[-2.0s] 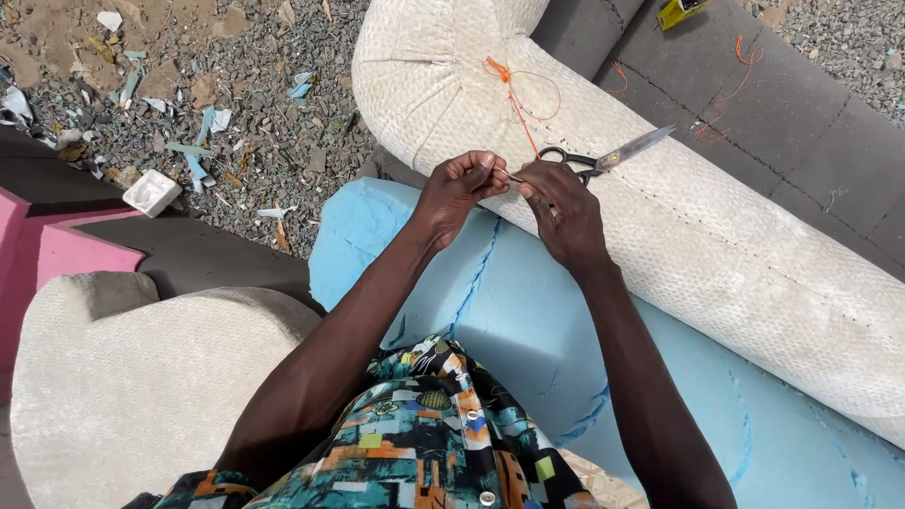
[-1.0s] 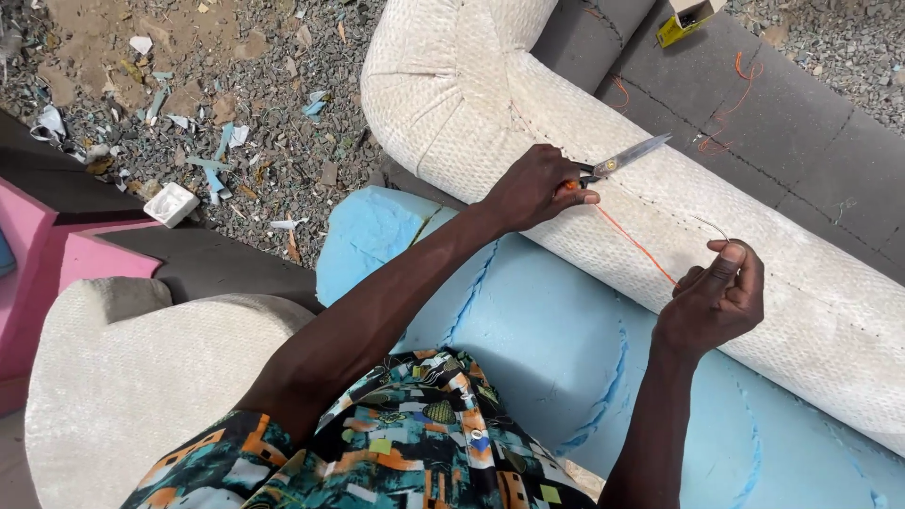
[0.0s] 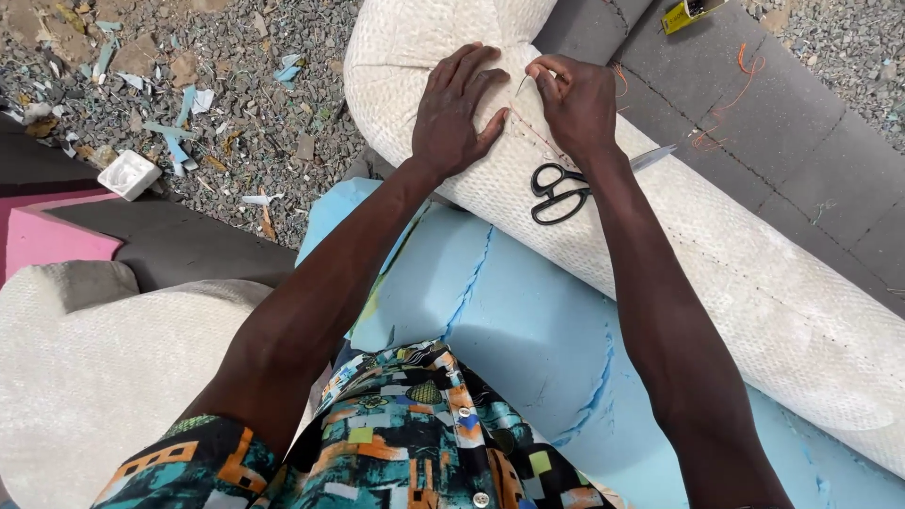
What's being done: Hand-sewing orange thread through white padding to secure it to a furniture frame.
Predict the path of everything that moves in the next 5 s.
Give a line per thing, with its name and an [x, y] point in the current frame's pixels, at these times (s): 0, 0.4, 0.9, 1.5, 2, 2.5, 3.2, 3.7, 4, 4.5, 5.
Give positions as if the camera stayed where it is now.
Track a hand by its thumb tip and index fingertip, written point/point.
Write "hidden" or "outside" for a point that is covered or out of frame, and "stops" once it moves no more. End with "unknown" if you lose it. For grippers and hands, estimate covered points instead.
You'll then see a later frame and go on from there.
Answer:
curved needle: [525, 79] [518, 74] [510, 77] [505, 85] [506, 80] [503, 81] [496, 71] [463, 85] [497, 73] [499, 106] [501, 142]
orange sewing thread: [544, 147] [549, 146] [572, 163] [584, 128] [561, 155] [578, 137] [509, 115] [487, 134] [520, 126] [547, 72] [579, 116]
left hand: [509, 108]/[505, 78] [508, 105]/[497, 72] [505, 104]/[492, 70] [504, 106]/[493, 70] [503, 105]/[493, 70] [505, 100]/[497, 65] [513, 115]/[508, 79] [516, 118]/[508, 84] [504, 105]/[501, 71] [531, 130]/[519, 123] [513, 128]/[505, 147]
right hand: [532, 65]/[530, 79] [523, 53]/[528, 72] [527, 58]/[518, 72] [509, 73]/[505, 80] [513, 78]/[521, 53] [519, 89]/[519, 71] [504, 67]/[510, 74] [466, 82]/[482, 84] [503, 67]/[522, 91] [582, 93]/[585, 84] [503, 147]/[498, 135]

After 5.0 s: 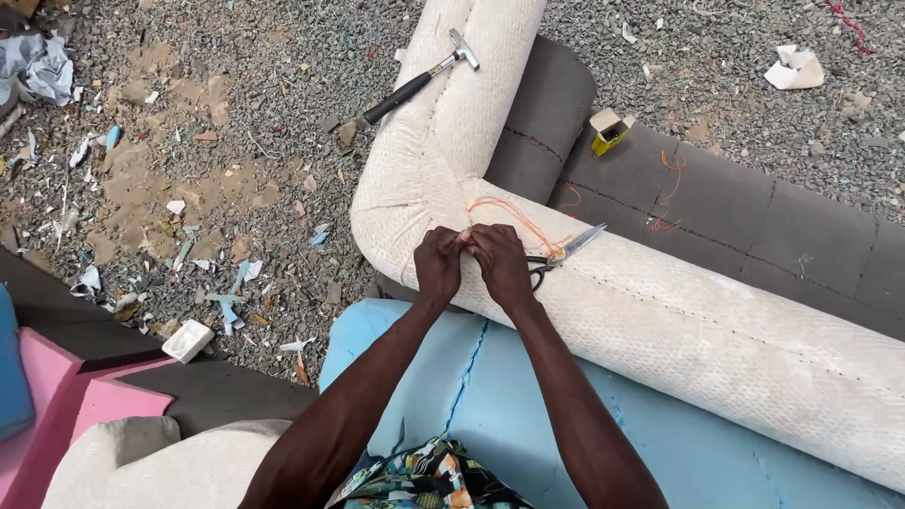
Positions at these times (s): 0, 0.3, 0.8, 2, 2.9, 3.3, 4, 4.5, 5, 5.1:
black-handled scissors: [554, 256] [554, 256] [554, 256] [554, 256] [552, 259] [473, 285] [470, 276] [451, 276] [473, 273] [472, 271]
curved needle: [465, 243] [465, 306] [553, 352] [499, 305] hidden hidden hidden hidden hidden hidden
orange sewing thread: [518, 215] [478, 243] [508, 322] [508, 282] [492, 291] [457, 295] [450, 299] [437, 299] stops
left hand: [469, 230]/[468, 245] [447, 268]/[459, 287] [489, 280]/[492, 297] [464, 283]/[485, 294] [424, 239]/[428, 270] [428, 233]/[428, 270] stops
right hand: [468, 246]/[464, 240] [473, 306]/[466, 304] [565, 356]/[545, 360] [508, 307]/[493, 309] [553, 248]/[565, 259] [471, 281]/[473, 275] [475, 259]/[484, 275] [455, 254]/[470, 276] [471, 256]/[488, 279] [469, 257]/[485, 279]

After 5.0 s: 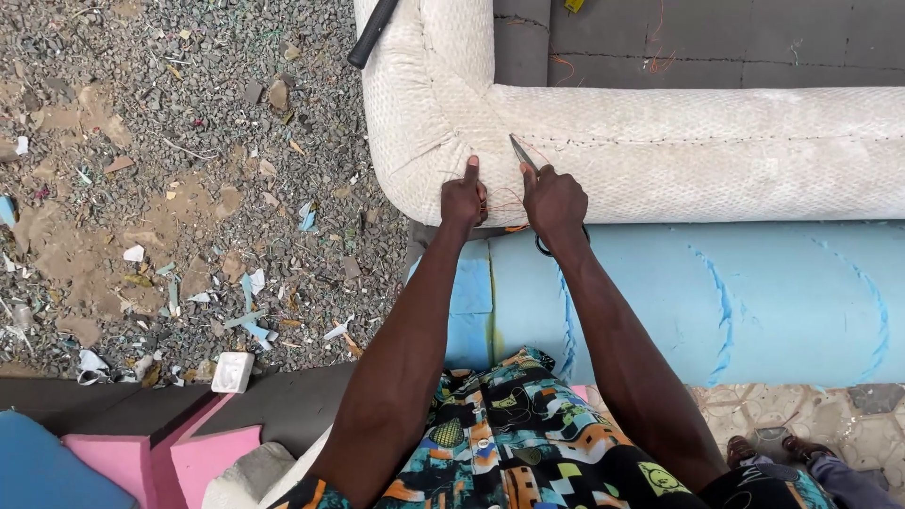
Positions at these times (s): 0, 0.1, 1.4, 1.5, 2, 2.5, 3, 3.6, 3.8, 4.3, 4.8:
black-handled scissors: [534, 184] [534, 182] [603, 180] [640, 164] [690, 155] stops
curved needle: hidden hidden hidden hidden hidden [534, 261] [551, 234] [569, 191] [573, 186] [613, 177] [625, 173]
orange sewing thread: [506, 219] [506, 217] [528, 201] [529, 202] [528, 205] [569, 202] [576, 191] [556, 215] [558, 221] [566, 230] [570, 230]
left hand: [476, 158]/[486, 198] [474, 155]/[488, 197] [476, 157]/[484, 199] [477, 156]/[484, 198] [467, 158]/[489, 197] [518, 234]/[567, 228] [528, 202]/[577, 201] [555, 223]/[551, 206] [544, 222]/[541, 207] [539, 247]/[541, 246] [528, 262]/[529, 257]
right hand: [525, 168]/[543, 185] [523, 170]/[542, 186] [597, 161]/[599, 171] [625, 152]/[641, 151] [565, 194]/[567, 183] [533, 262]/[534, 254] [605, 219]/[596, 212] [580, 208]/[574, 202] [584, 209]/[576, 203] [606, 210]/[596, 206] [630, 202]/[623, 200]

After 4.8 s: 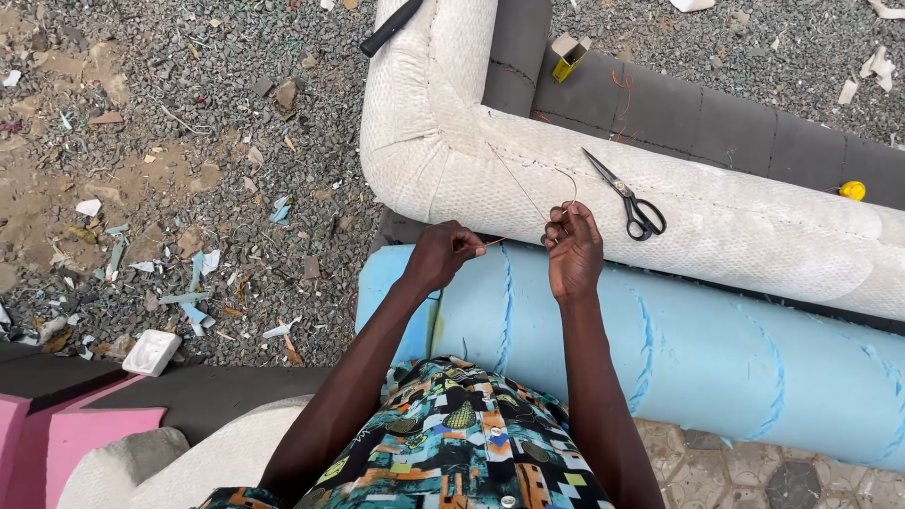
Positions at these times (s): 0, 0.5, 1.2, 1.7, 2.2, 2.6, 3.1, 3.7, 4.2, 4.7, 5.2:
curved needle: [571, 182] [607, 136] [495, 118] [494, 123] [492, 124] [489, 129] [488, 129] [488, 142] [490, 142] [507, 143] [505, 155]
orange sewing thread: [520, 226] [538, 201] [528, 169] [528, 169] [529, 171] [525, 169] stops
left hand: [480, 250]/[481, 246] [476, 138]/[462, 119] [488, 131]/[476, 106] [494, 130]/[478, 106] [493, 131]/[477, 107] [492, 132]/[477, 108] [500, 141]/[476, 107] [494, 135]/[476, 106] [491, 133]/[476, 106] [502, 152]/[504, 139] [506, 153]/[504, 161]
right hand: [572, 207]/[567, 206] [628, 145]/[620, 141] [506, 102]/[501, 116] [505, 107]/[498, 117] [498, 110]/[495, 118] [491, 118]/[489, 124] [488, 117]/[488, 125] [487, 135]/[490, 141] [484, 137]/[489, 132] [569, 148]/[565, 149] [567, 148]/[561, 153]

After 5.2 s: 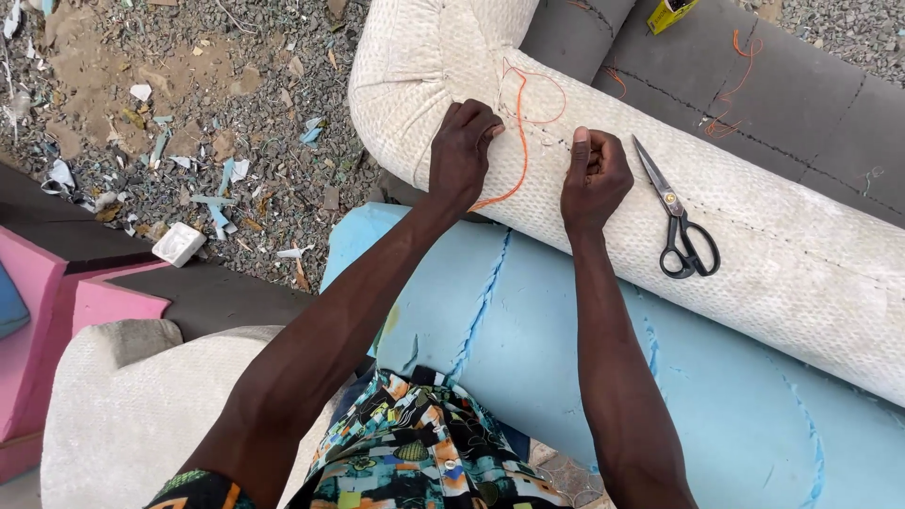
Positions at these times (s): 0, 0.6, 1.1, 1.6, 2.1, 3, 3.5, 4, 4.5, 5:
curved needle: [502, 124] [496, 224] [610, 176] [588, 217] [658, 260] [632, 196] [597, 102] [509, 83] [502, 88] [501, 105]
orange sewing thread: [523, 144] [516, 154] [516, 133] [512, 159] [563, 188] [542, 290] [537, 193] [539, 171] [530, 162] [525, 164]
left hand: [503, 122]/[502, 131] [476, 193]/[489, 204] [564, 221]/[543, 198] [556, 252]/[513, 238] [574, 236]/[577, 218] [500, 334]/[499, 331] [494, 106]/[471, 103] [499, 111]/[470, 106] [497, 111]/[469, 105] [497, 126]/[470, 108]
right hand: [589, 131]/[581, 137] [511, 245]/[506, 240] [619, 210]/[588, 215] [600, 244]/[570, 248] [661, 261]/[631, 252] [646, 219]/[620, 218] [612, 103]/[597, 107] [519, 64]/[522, 82] [509, 74]/[505, 82] [523, 77]/[518, 80]

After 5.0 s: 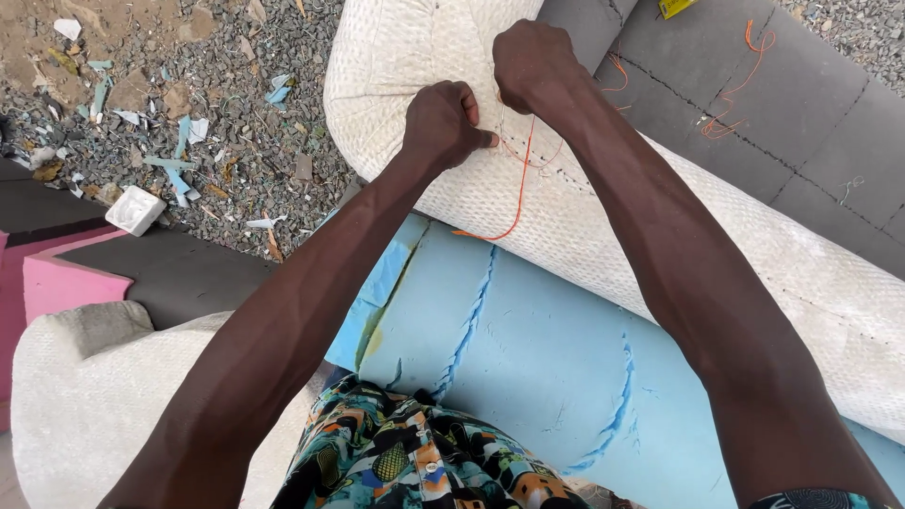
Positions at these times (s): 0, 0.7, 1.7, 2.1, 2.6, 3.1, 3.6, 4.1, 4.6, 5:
curved needle: [502, 113] [503, 116] [512, 102] [513, 103] [501, 114] [500, 122] [498, 132] [501, 126] [504, 108] [503, 114]
right hand: [529, 84]/[522, 87] [511, 110]/[521, 106] [515, 80]/[521, 89] [510, 90]/[513, 97] [511, 109]/[512, 108] [512, 120]/[524, 101] [495, 129]/[514, 128] [500, 108]/[512, 115] [503, 94]/[525, 104] [503, 97]/[534, 111]

